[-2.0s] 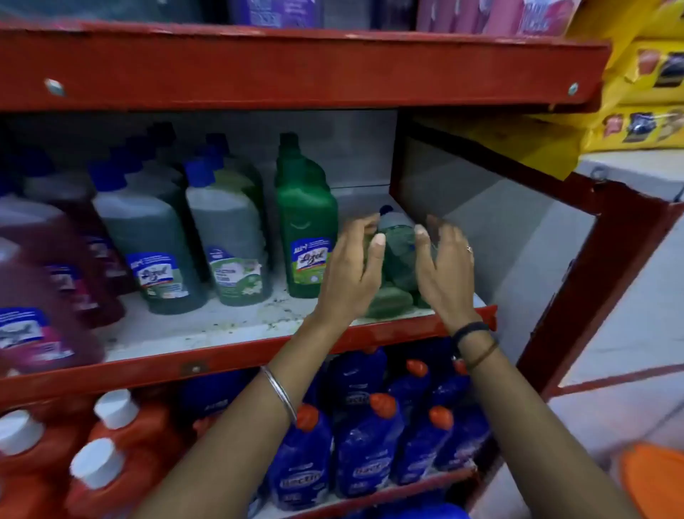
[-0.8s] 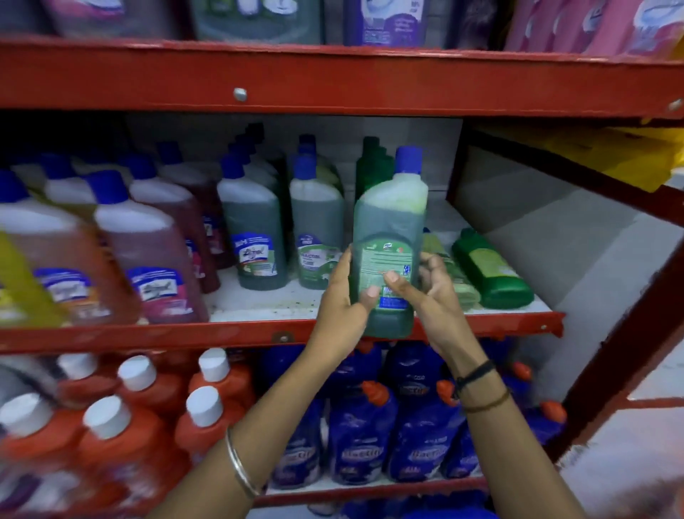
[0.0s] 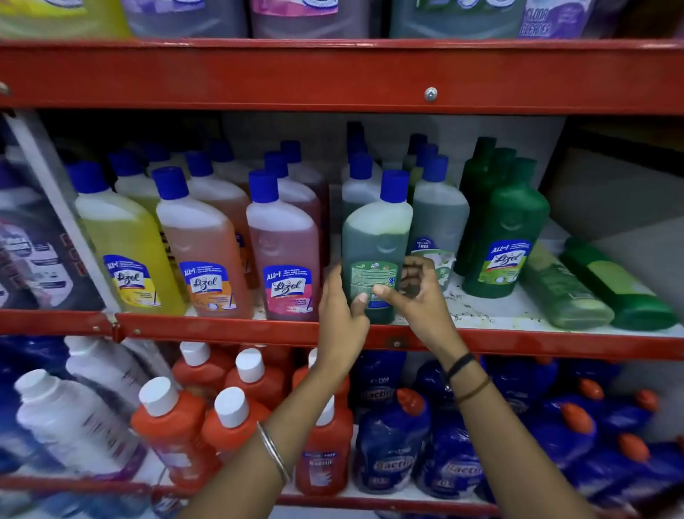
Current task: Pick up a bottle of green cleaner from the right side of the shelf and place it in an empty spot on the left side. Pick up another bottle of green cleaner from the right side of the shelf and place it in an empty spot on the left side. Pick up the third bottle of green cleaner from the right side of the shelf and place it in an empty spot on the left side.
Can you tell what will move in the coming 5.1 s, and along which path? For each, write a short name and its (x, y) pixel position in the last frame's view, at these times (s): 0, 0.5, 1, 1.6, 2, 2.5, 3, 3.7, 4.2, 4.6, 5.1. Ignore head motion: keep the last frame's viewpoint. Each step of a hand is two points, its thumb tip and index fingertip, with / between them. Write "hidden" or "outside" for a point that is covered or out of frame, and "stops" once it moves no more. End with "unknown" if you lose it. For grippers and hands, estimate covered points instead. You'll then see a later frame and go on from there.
light green Bactin bottle with blue cap: (561, 287) (561, 287) (561, 287) (561, 287) (562, 279) (567, 282) (524, 246) (462, 248) (450, 248) stops
left hand: (365, 296)/(345, 259) (348, 345)/(372, 296) (368, 307)/(338, 259) (433, 299)/(428, 264) (557, 293)/(540, 289) (574, 287)/(569, 282) (500, 305)/(494, 259) (432, 319)/(441, 283) (433, 310)/(417, 262) (437, 316)/(419, 270) (603, 299)/(601, 276)
right hand: (373, 286)/(397, 261) (360, 271)/(366, 253) (373, 271)/(374, 244) (451, 263)/(454, 255) (577, 278)/(582, 275) (570, 267)/(579, 273) (525, 284)/(539, 253) (461, 281)/(470, 255) (458, 273)/(459, 248) (452, 269)/(462, 279) (631, 266)/(634, 272)

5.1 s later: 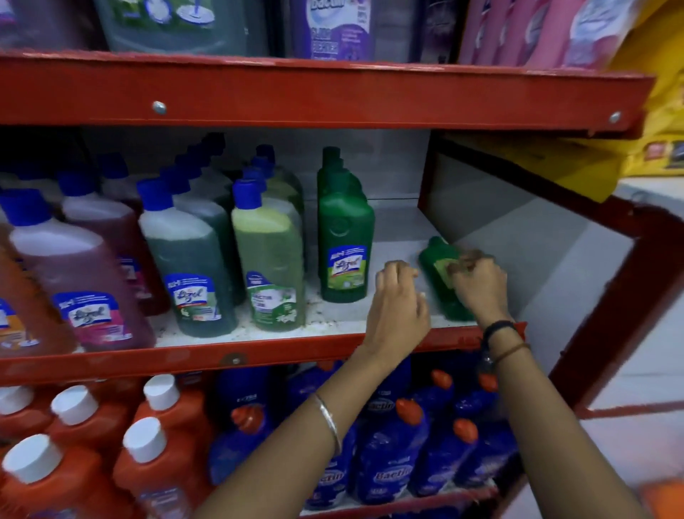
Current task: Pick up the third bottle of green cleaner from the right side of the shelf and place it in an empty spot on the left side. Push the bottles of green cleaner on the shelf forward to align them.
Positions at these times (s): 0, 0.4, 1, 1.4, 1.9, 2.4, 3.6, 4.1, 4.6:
dark green Lizol bottle with green cap: (449, 278) (451, 281) (375, 238) (349, 256) (359, 256) (348, 257) (350, 265) stops
left hand: (416, 297)/(416, 276) (452, 282)/(429, 277) (368, 296)/(342, 258) (335, 312)/(317, 274) (342, 329)/(353, 305) (322, 329)/(312, 279) (254, 318)/(225, 266) (243, 341)/(224, 267) (237, 351)/(230, 281)
right hand: (451, 263)/(458, 268) (450, 268)/(460, 279) (379, 271)/(400, 249) (346, 291)/(368, 267) (343, 284)/(355, 266) (356, 281)/(357, 262) (296, 320)/(300, 275) (293, 325)/(299, 276) (292, 323)/(304, 292)

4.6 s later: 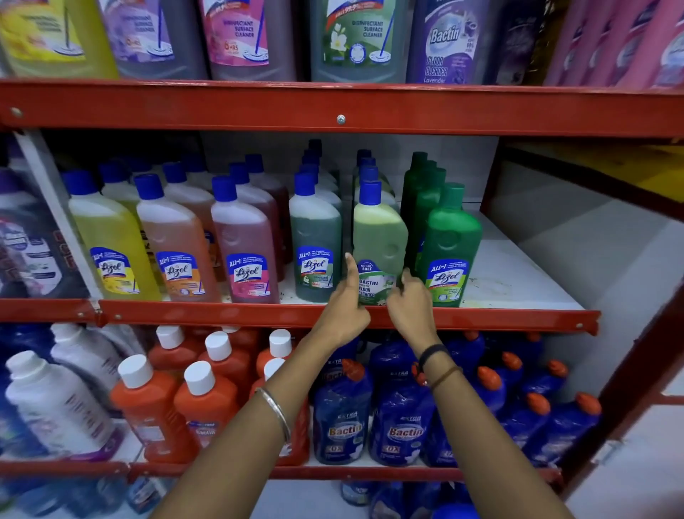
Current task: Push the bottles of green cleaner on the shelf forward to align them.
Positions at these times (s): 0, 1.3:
left hand: (357, 309)/(352, 254) (297, 312)/(281, 255)
right hand: (398, 292)/(405, 269) (328, 297)/(342, 262)

